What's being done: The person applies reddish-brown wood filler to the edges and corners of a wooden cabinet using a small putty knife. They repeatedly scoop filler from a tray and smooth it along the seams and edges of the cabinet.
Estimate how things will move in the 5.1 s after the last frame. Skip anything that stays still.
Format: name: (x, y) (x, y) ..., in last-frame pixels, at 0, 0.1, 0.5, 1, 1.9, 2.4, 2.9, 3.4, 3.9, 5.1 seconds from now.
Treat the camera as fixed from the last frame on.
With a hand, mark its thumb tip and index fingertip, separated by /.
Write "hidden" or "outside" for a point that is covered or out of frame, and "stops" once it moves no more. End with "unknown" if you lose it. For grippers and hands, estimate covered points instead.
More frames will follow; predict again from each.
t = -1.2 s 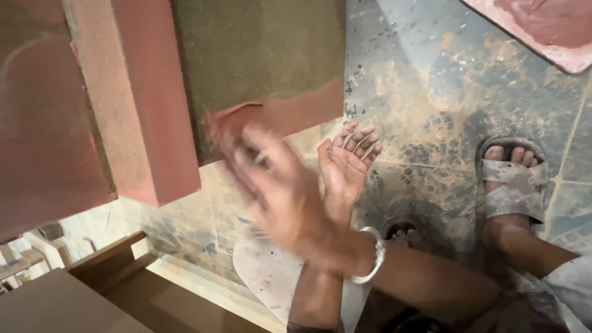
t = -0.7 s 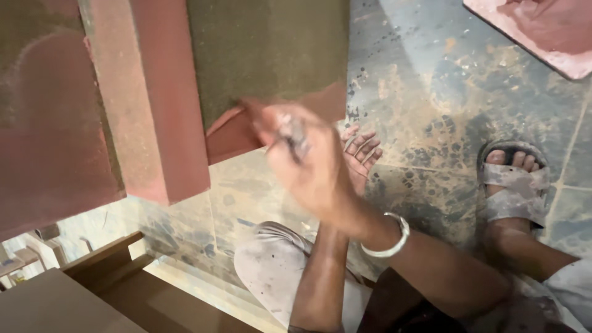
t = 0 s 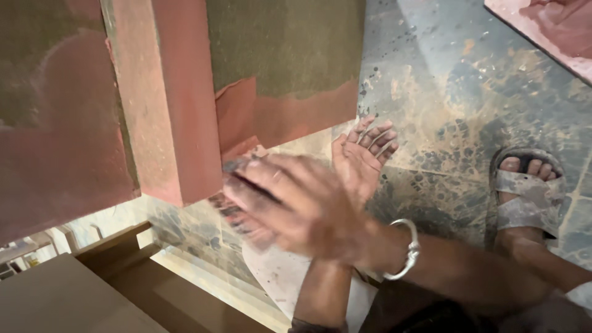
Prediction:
small putty knife: (240, 180) (246, 127) (250, 169) (233, 174) (548, 99) (503, 119) (527, 150) (457, 94) (373, 72) (405, 38)
left hand: (345, 131)/(372, 117) (349, 131)/(373, 114) (344, 129)/(373, 110) (356, 129)/(389, 116) (403, 160)/(422, 157) (403, 151)/(420, 151) (411, 151)/(428, 153) (398, 142)/(412, 143) (366, 140)/(376, 142) (408, 144)/(425, 130)
right hand: (234, 208)/(234, 180) (258, 163)/(255, 133) (279, 143)/(257, 130) (239, 205)/(228, 189) (549, 113)/(551, 99) (502, 127)/(512, 126) (529, 160)/(531, 154) (461, 102)/(457, 104) (382, 87)/(383, 64) (412, 39)/(408, 49)

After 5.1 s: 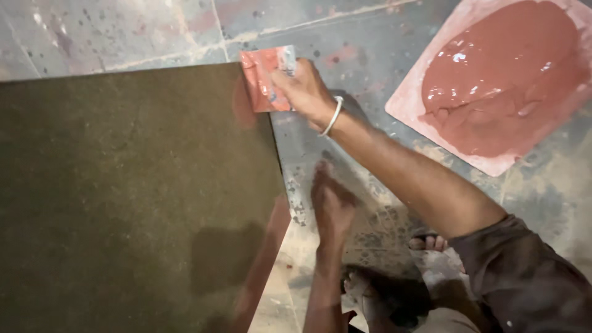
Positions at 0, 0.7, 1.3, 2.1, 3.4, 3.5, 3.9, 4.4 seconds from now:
small putty knife: (268, 79) (272, 93) (269, 77) (269, 152) (280, 154) (266, 188) (178, 150) (121, 258)
left hand: (339, 194)/(347, 167) (338, 206)/(325, 178) (334, 203)/(324, 180) (327, 211)/(321, 193) (321, 216)/(324, 203) (312, 216)/(319, 204) (341, 199)/(343, 188) (336, 206)/(349, 194)
right hand: (276, 77)/(279, 87) (283, 105)/(273, 86) (275, 83)/(272, 74) (290, 167)/(272, 148) (290, 163)/(273, 151) (294, 206)/(266, 189) (231, 178)/(189, 150) (142, 262)/(91, 263)

